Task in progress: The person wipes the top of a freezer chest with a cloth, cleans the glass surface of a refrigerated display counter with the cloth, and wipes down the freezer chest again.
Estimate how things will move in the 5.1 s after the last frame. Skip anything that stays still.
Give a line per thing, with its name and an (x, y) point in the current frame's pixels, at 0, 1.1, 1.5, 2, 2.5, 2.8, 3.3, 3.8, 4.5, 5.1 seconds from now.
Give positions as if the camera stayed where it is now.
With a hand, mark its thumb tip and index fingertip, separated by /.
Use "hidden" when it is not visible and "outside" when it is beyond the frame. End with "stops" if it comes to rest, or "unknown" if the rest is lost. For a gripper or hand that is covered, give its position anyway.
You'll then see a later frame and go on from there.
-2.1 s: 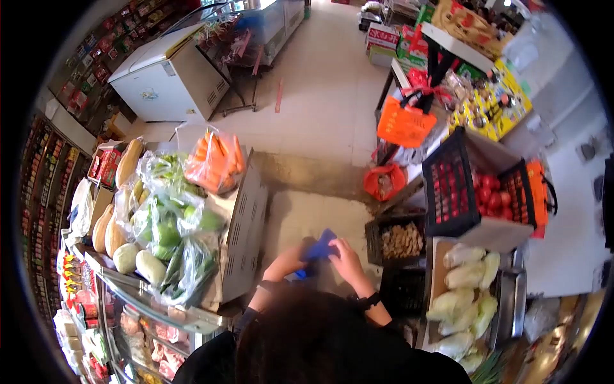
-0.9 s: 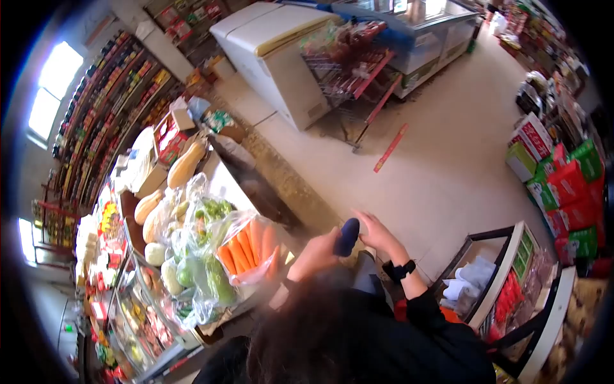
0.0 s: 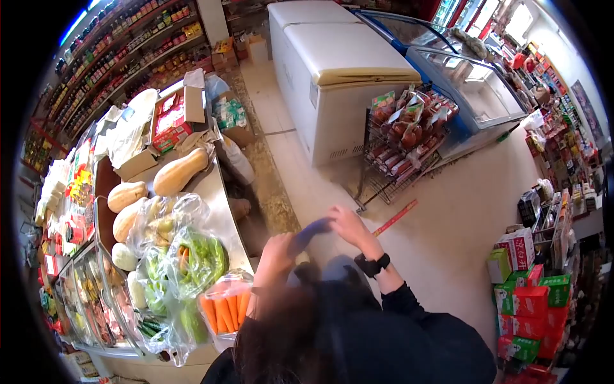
blue cloth: (310, 233) (353, 58) (330, 65) (326, 68) (323, 61) (310, 52) (292, 36) (291, 39) (308, 61) (300, 41)
left hand: (299, 253)/(296, 238) (339, 66)/(335, 68) (313, 68)/(309, 70) (312, 70)/(303, 77) (309, 61)/(296, 68) (300, 48)/(288, 53) (285, 36)/(276, 43) (285, 44)/(280, 53) (301, 67)/(290, 74) (290, 40)/(293, 40)
right hand: (331, 223)/(326, 217) (372, 47)/(370, 40) (340, 62)/(346, 52) (336, 61)/(344, 52) (335, 57)/(342, 50) (324, 49)/(330, 43) (304, 29)/(304, 21) (297, 22)/(299, 16) (320, 53)/(321, 43) (306, 42)/(312, 37)

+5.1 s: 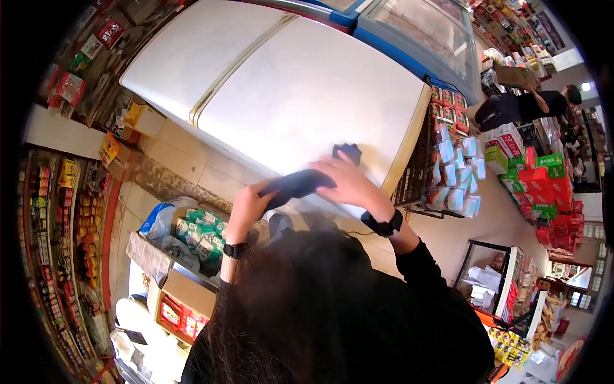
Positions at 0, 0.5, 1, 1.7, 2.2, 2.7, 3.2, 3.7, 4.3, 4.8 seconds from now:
blue cloth: (301, 183) (242, 176) (334, 158) (349, 155) (390, 103) (390, 95) (327, 153) (311, 146) (312, 145) (303, 141)
left hand: (277, 191)/(277, 181) (210, 180)/(212, 154) (302, 187)/(312, 173) (319, 188)/(344, 177) (383, 132)/(397, 119) (386, 127)/(395, 115) (291, 185)/(312, 165) (282, 175)/(302, 151) (287, 174)/(305, 151) (252, 163)/(274, 150)
right hand: (319, 183)/(313, 161) (277, 174)/(280, 165) (372, 170)/(356, 151) (384, 165)/(368, 146) (413, 105)/(400, 87) (409, 97)/(400, 82) (365, 171)/(349, 146) (340, 152)/(325, 129) (339, 153)/(327, 129) (330, 157)/(330, 129)

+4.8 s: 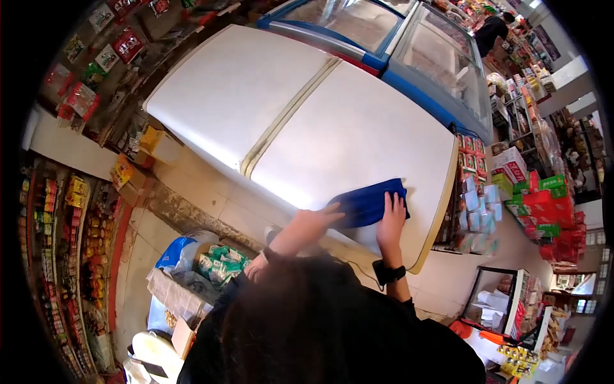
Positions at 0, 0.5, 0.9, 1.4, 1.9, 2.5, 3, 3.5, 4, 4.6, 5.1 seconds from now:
blue cloth: (366, 204) (284, 166) (287, 150) (328, 104) (340, 113) (305, 170) (270, 149) (238, 138) (231, 141) (178, 113) (147, 111)
left hand: (318, 225)/(341, 213) (240, 185)/(257, 172) (270, 192)/(283, 170) (329, 133)/(333, 117) (339, 138)/(345, 123) (263, 196)/(285, 185) (218, 172)/(233, 158) (208, 162)/(220, 148) (196, 154)/(210, 142) (152, 120)/(162, 112) (137, 132)/(139, 123)
right hand: (385, 216)/(387, 191) (314, 174)/(304, 148) (302, 134)/(288, 118) (338, 87)/(336, 80) (360, 108)/(360, 98) (341, 171)/(343, 149) (303, 157)/(299, 130) (263, 123)/(257, 105) (265, 132)/(267, 104) (210, 103)/(218, 88) (158, 87)/(157, 78)

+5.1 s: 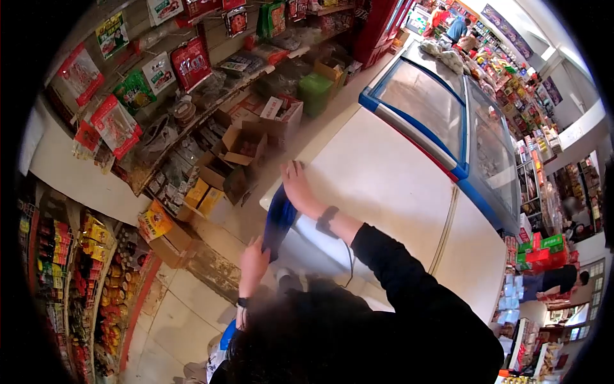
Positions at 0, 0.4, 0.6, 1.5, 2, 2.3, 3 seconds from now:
blue cloth: (279, 216) (352, 197) (406, 215) (421, 201) (350, 136) (291, 161) (261, 223)
left hand: (269, 248)/(266, 232) (345, 227)/(353, 215) (396, 249)/(406, 241) (417, 221)/(423, 210) (347, 161)/(345, 151) (292, 182)/(290, 167) (262, 259)/(256, 239)
right hand: (292, 181)/(289, 165) (369, 175)/(370, 171) (427, 212)/(430, 205) (430, 199)/(437, 186) (356, 120)/(352, 114) (285, 147)/(285, 148) (257, 199)/(259, 200)

